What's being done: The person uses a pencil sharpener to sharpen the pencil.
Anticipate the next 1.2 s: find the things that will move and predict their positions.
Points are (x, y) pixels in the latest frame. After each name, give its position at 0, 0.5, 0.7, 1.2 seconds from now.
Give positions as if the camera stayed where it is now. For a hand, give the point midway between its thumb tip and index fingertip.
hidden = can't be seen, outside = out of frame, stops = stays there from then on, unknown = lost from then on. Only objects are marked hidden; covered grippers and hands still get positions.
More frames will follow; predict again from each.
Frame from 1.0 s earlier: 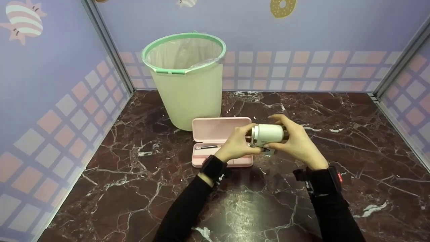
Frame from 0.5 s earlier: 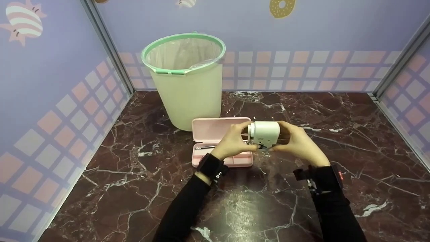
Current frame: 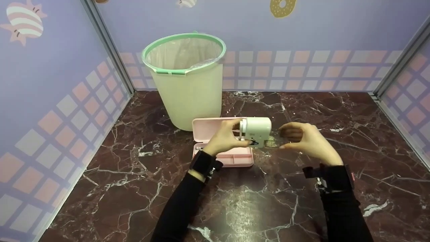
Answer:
clear plastic shavings drawer: (275, 138) (277, 136) (281, 128) (259, 68)
right hand: (275, 137) (280, 134) (286, 126) (266, 70)

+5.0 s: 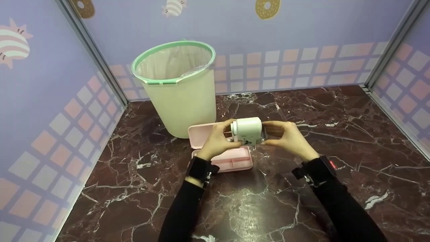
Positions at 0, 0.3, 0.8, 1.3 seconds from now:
white pencil sharpener: (247, 130) (251, 131) (255, 133) (268, 141)
left hand: (240, 130) (245, 132) (249, 134) (248, 133)
right hand: (260, 131) (257, 134) (257, 133) (267, 138)

